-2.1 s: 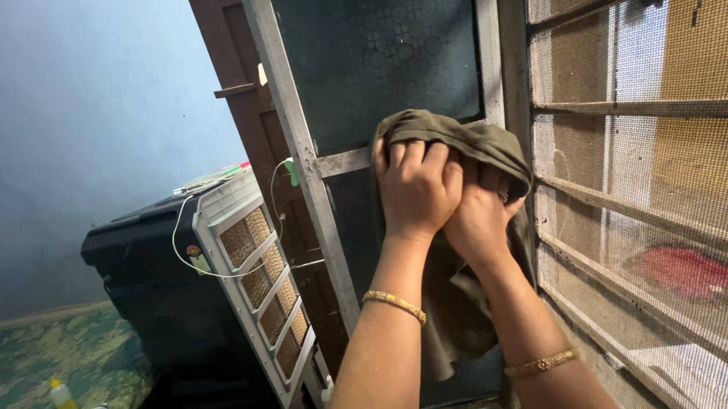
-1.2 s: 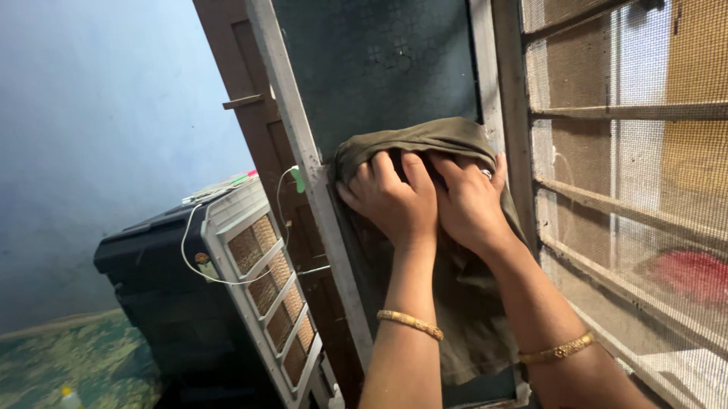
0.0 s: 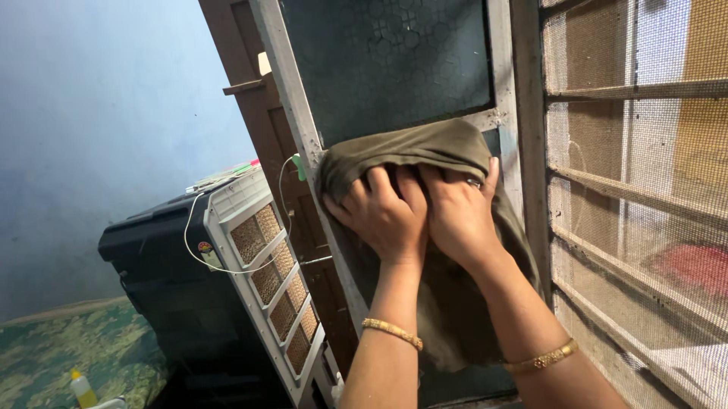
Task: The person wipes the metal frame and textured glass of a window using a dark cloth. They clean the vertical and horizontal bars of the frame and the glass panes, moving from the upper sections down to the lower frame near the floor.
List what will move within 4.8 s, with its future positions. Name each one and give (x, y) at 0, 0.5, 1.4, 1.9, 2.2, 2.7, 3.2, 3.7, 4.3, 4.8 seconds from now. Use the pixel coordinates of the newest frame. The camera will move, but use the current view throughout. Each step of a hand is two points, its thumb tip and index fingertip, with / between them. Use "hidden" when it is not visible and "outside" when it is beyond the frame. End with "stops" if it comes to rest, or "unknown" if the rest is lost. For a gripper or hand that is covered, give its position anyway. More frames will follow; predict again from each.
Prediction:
dark olive cloth: (438, 256) (428, 256) (434, 256) (436, 256) (443, 258) (450, 260) (404, 263) (387, 269) stops
left hand: (402, 165)/(382, 170) (389, 165)/(372, 173) (402, 165)/(396, 166) (405, 163)/(387, 158) (418, 164)/(411, 166) (420, 158)/(422, 162) (365, 164)/(339, 160) (354, 163)/(317, 149) (355, 162)/(316, 164) (356, 152)/(312, 151)
right hand: (429, 188)/(418, 155) (429, 190)/(424, 152) (442, 182)/(438, 157) (430, 191)/(426, 156) (434, 189)/(428, 152) (444, 189)/(453, 145) (403, 217)/(395, 178) (386, 228)/(381, 181) (386, 226)/(392, 202) (386, 216)/(382, 167)

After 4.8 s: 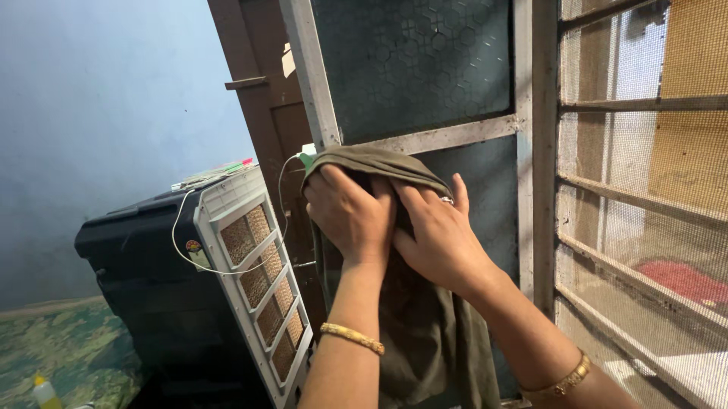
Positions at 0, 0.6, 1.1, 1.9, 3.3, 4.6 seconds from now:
dark olive cloth: (403, 282) (428, 282) (450, 282) (432, 311) (409, 339) (427, 326)
metal-framed textured glass window shutter: (432, 140) (432, 140) (432, 140) (432, 140) (454, 142) (482, 182)
left hand: (376, 170)/(334, 166) (396, 178)/(379, 163) (427, 197)/(424, 174) (400, 212)/(390, 193) (374, 211)/(344, 202) (384, 197)/(370, 201)
right hand: (401, 233)/(400, 186) (441, 220)/(432, 168) (446, 204)/(458, 166) (429, 227)/(430, 186) (361, 219)/(376, 212) (414, 177)/(420, 153)

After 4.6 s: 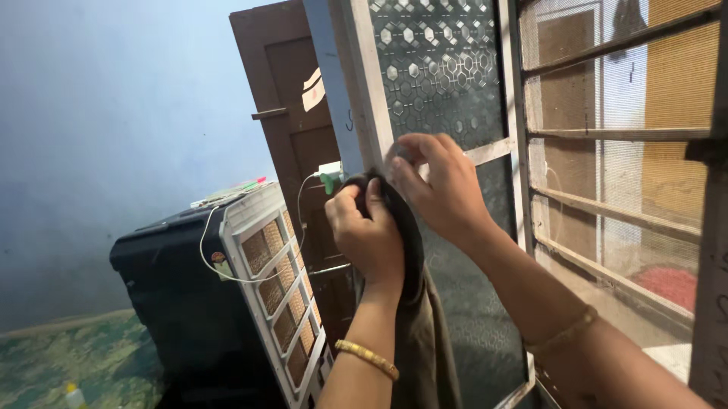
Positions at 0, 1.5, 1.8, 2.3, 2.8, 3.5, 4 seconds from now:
dark olive cloth: (416, 293) (365, 268) (367, 298) (361, 284) (371, 304) (381, 323) (379, 305)
metal-framed textured glass window shutter: (461, 162) (397, 151) (398, 150) (396, 149) (410, 154) (418, 142) (414, 142)
left hand: (373, 183)/(360, 188) (344, 178)/(324, 160) (346, 224)/(331, 203) (340, 202)/(323, 182) (354, 234)/(336, 214) (371, 275)/(355, 255) (339, 221)/(339, 212)
right hand: (399, 164)/(403, 143) (341, 186)/(348, 138) (354, 172)/(349, 132) (362, 175)/(347, 136) (369, 188)/(358, 151) (373, 173)/(362, 137) (371, 174)/(360, 140)

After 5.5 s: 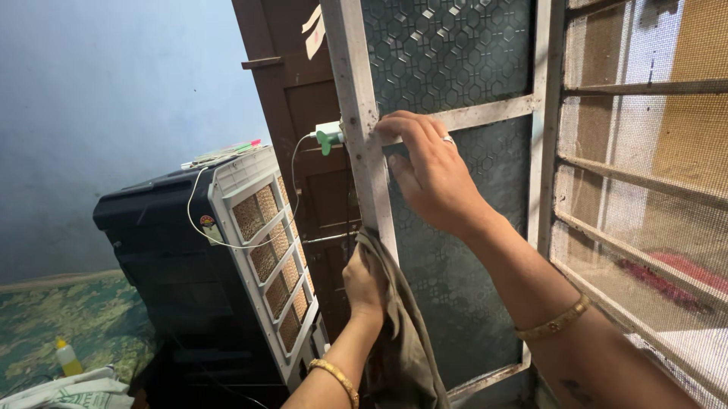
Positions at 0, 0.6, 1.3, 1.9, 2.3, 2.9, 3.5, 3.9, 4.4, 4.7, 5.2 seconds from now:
dark olive cloth: (404, 326) (391, 324) (392, 315) (389, 323) (384, 299) (391, 337) (391, 324) (389, 310) (399, 336) (401, 345) (384, 350)
metal-framed textured glass window shutter: (461, 118) (457, 114) (459, 116) (453, 118) (453, 116) (453, 119) (453, 120) (454, 118) (459, 116) (457, 114) (449, 130)
left hand: (369, 247)/(371, 243) (364, 244)/(367, 239) (363, 240)/(370, 238) (366, 265)/(371, 273) (353, 222)/(361, 223) (353, 283)/(377, 285) (358, 238)/(363, 240) (354, 208)/(360, 211) (368, 250)/(379, 255) (375, 260)/(380, 269) (359, 252)/(370, 254)
right hand: (396, 162)/(384, 128) (390, 165)/(373, 140) (389, 167)/(376, 150) (382, 170)/(371, 160) (384, 171)/(373, 159) (378, 178)/(370, 162) (379, 179)/(372, 167) (381, 179)/(372, 166) (381, 186)/(372, 165) (372, 221)/(371, 172) (398, 279)/(383, 247)

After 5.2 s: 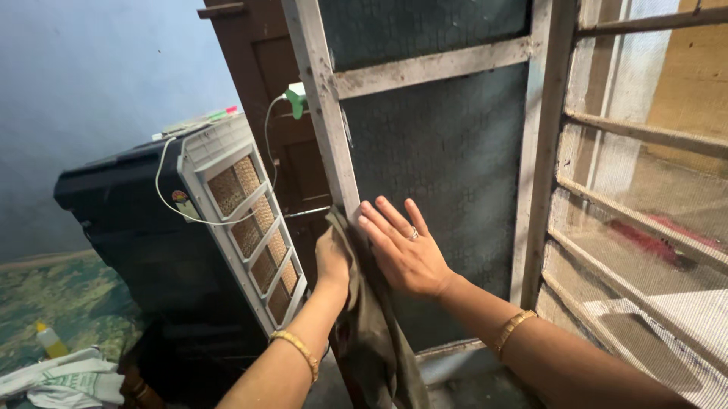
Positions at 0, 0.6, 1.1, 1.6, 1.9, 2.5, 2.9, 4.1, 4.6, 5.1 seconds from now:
dark olive cloth: (369, 316) (374, 343) (373, 333) (379, 354) (371, 330) (384, 357) (380, 345) (385, 323) (379, 325) (379, 329)
metal-framed textured glass window shutter: (435, 91) (420, 164) (419, 166) (421, 156) (420, 150) (423, 147) (425, 148) (436, 124) (431, 142) (420, 155)
left hand: (343, 222)/(355, 223) (363, 276)/(370, 270) (358, 253)/(365, 252) (363, 287)/(372, 285) (351, 240)/(362, 237) (364, 296)/(374, 301) (357, 269)/(370, 269) (365, 233)/(371, 241) (364, 236)/(369, 244) (353, 239)/(359, 242)
right hand: (381, 249)/(364, 218) (382, 261)/(360, 239) (380, 267)/(364, 239) (380, 273)/(363, 243) (380, 272)/(361, 247) (381, 278)/(363, 248) (382, 276)/(364, 250) (392, 261)/(369, 228) (387, 274)/(367, 236) (380, 278)/(358, 244)

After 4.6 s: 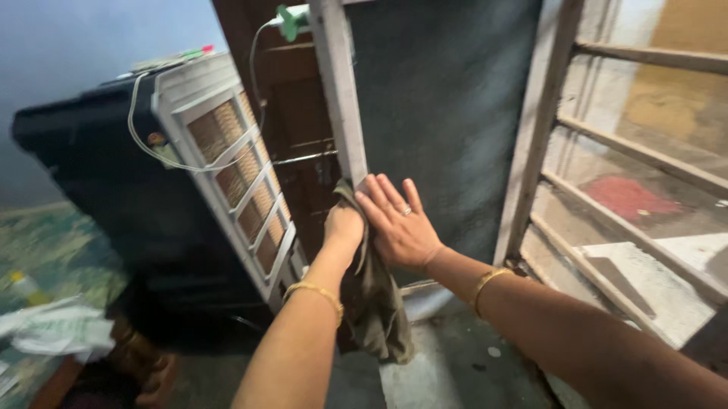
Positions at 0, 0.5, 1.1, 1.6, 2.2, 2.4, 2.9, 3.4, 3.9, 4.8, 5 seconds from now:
dark olive cloth: (371, 282) (372, 286) (375, 306) (369, 293) (374, 299) (377, 304) (376, 290) (375, 298) (374, 314) (374, 283) (380, 291)
metal-framed textured glass window shutter: (432, 91) (419, 106) (423, 102) (426, 100) (427, 99) (428, 99) (426, 99) (423, 102) (426, 105) (423, 111) (424, 111)
left hand: (355, 193)/(359, 202) (344, 197)/(349, 200) (354, 236)/(359, 233) (350, 218)/(357, 215) (356, 226)/(365, 224) (356, 244)/(362, 242) (353, 209)/(355, 209) (353, 224)/(356, 222) (353, 260)/(352, 253) (348, 191)/(339, 187) (361, 223)/(349, 219)
right hand: (382, 232)/(362, 193) (374, 236)/(353, 201) (376, 242)/(359, 203) (378, 243)/(362, 202) (379, 240)/(363, 201) (376, 239)/(363, 203) (382, 240)/(364, 204) (379, 241)/(363, 205) (371, 244)/(363, 206) stops

